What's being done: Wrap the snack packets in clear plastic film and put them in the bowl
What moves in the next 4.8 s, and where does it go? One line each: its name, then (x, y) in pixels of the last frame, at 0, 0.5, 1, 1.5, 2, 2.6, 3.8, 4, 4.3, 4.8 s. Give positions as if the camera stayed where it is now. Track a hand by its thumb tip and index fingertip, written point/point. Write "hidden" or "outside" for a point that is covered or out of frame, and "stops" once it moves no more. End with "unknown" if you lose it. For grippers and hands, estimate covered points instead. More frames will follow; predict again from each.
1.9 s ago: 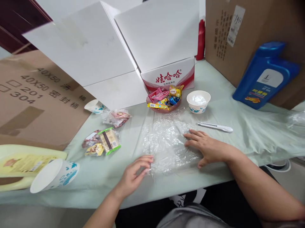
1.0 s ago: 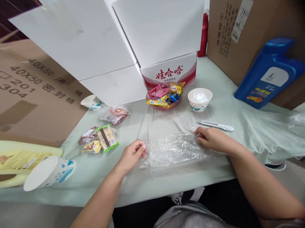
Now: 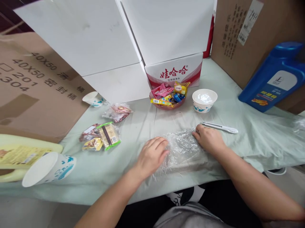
clear plastic film: (177, 149) (178, 149) (171, 146) (171, 146) (170, 142) (166, 142) (173, 150) (183, 157) (176, 144) (175, 142)
left hand: (165, 152)/(168, 144) (175, 164)/(178, 144) (154, 167)/(156, 152) (144, 165)/(148, 166) (141, 144)/(141, 144) (146, 149)/(148, 144) (191, 168)/(188, 153) (188, 170)/(194, 167) (175, 143)/(174, 139) (168, 137)/(165, 128)
right hand: (194, 132)/(197, 132) (185, 155)/(181, 137) (194, 166)/(184, 146) (205, 156)/(204, 160) (197, 134)/(196, 135) (182, 155)/(178, 136) (198, 164)/(191, 155) (195, 150)/(186, 148) (185, 150)/(178, 144) (185, 152)/(179, 135)

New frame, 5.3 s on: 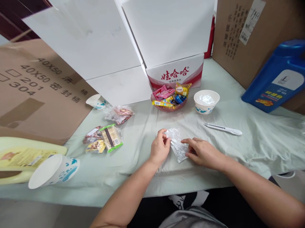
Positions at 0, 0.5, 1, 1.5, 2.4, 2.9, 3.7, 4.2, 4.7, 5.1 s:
clear plastic film: (177, 145) (180, 146) (182, 146) (188, 147) (190, 144) (183, 147) hidden hidden hidden hidden
clear plastic film: (122, 115) (122, 115) (122, 115) (122, 115) (122, 115) (122, 115) (122, 115) (123, 114) (164, 129) (166, 132)
pink snack packet: (124, 113) (124, 113) (124, 113) (124, 113) (124, 113) (124, 113) (124, 113) (124, 114) (165, 130) (165, 133)
white utility knife: (224, 129) (224, 129) (224, 129) (224, 129) (224, 129) (224, 129) (224, 129) (224, 129) (224, 129) (210, 127)
left hand: (168, 139)/(167, 131) (180, 146)/(182, 145) (184, 150)/(186, 139) (176, 148)/(185, 140) (180, 153)/(186, 155) (172, 146)/(179, 147) (176, 152)/(178, 151) (145, 135)/(150, 135) (162, 138)/(163, 134) (161, 137)/(164, 136)
right hand: (188, 153)/(182, 143) (187, 149)/(183, 140) (190, 158)/(189, 157) (192, 142)/(191, 143) (194, 133)/(193, 133) (189, 144)/(185, 146) (161, 91)/(165, 91) (132, 115)/(127, 109) (181, 138)/(176, 134) (211, 127)/(207, 124)

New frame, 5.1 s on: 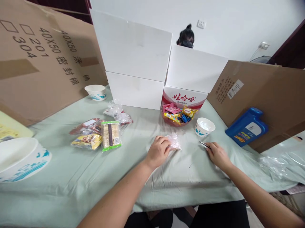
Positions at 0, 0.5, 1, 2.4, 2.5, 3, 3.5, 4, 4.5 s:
clear plastic film: (173, 142) (170, 142) (176, 140) (167, 156) (167, 155) (167, 154) (166, 147) (167, 149) (174, 157)
pink snack packet: (173, 143) (170, 144) (174, 144) (169, 147) (168, 147) (179, 145) (173, 110) stops
white utility knife: (208, 148) (181, 144) (210, 147) stops
left hand: (168, 147)/(172, 146) (159, 145)/(161, 132) (167, 146)/(173, 137) (162, 151)/(159, 134) (163, 155)/(164, 136) (164, 169)/(165, 142) (164, 170)/(165, 144) (165, 170)/(165, 145) (165, 168)/(167, 151)
right hand: (207, 147)/(204, 145) (182, 146)/(178, 141) (193, 139)/(191, 133) (172, 146)/(169, 136) (169, 156)/(164, 139) (182, 147)/(177, 137) (173, 113)/(174, 104) (167, 129)/(164, 124) (202, 177)/(202, 177)

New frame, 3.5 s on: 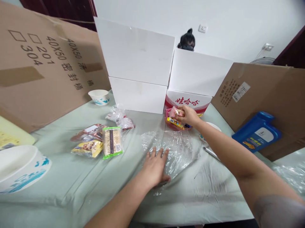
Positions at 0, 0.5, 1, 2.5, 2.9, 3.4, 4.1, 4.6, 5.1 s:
clear plastic film: (169, 154) (170, 156) (178, 165) (179, 162) (182, 161) (178, 162) (179, 165) (175, 164) (181, 165)
left hand: (167, 180)/(168, 150) (168, 180)/(168, 152) (169, 178)/(170, 159) (159, 152)/(158, 151) (157, 149)/(156, 151) (153, 151)/(151, 150) (152, 152)/(151, 150) (149, 137)/(146, 136) (171, 177)/(177, 163)
right hand: (177, 117)/(178, 109) (170, 136)/(168, 130) (209, 189)/(209, 189) (204, 158)/(203, 153) (209, 157)/(206, 152) (201, 164)/(200, 155) (205, 170)/(203, 159) (203, 165)/(201, 158) (205, 163)/(203, 157)

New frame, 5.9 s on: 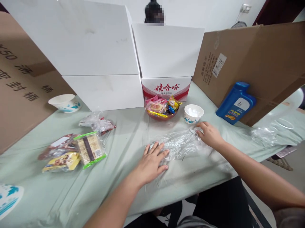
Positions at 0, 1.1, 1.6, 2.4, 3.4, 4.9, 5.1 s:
clear plastic film: (175, 147) (176, 148) (176, 148) (181, 151) stops
white utility knife: (198, 127) (204, 135) stops
left hand: (167, 166)/(169, 152) (150, 165)/(154, 159) (165, 171)/(166, 163) (158, 167)/(158, 166) (181, 178)/(182, 156) (179, 179)/(184, 161) (175, 176)/(178, 148)
right hand: (198, 130)/(196, 127) (208, 149)/(205, 148) (194, 171)/(189, 154) (213, 159)/(209, 158) (203, 142)/(203, 143) (183, 146)/(180, 145) (176, 141)/(173, 138)

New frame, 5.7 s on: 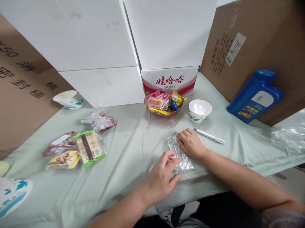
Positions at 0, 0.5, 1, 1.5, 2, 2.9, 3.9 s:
clear plastic film: (180, 154) (180, 154) (177, 151) (177, 151) (176, 148) (179, 149) (197, 107)
left hand: (177, 175)/(183, 163) (179, 178)/(180, 166) (174, 166)/(177, 168) (169, 156)/(168, 147) (169, 157)/(171, 153) (173, 158)/(177, 151) (170, 160)/(174, 158)
right hand: (178, 138)/(178, 139) (181, 135)/(180, 132) (183, 172)/(176, 160) (179, 146)/(177, 144) (179, 142)/(180, 143) (180, 142)/(177, 141) (196, 106)/(193, 105)

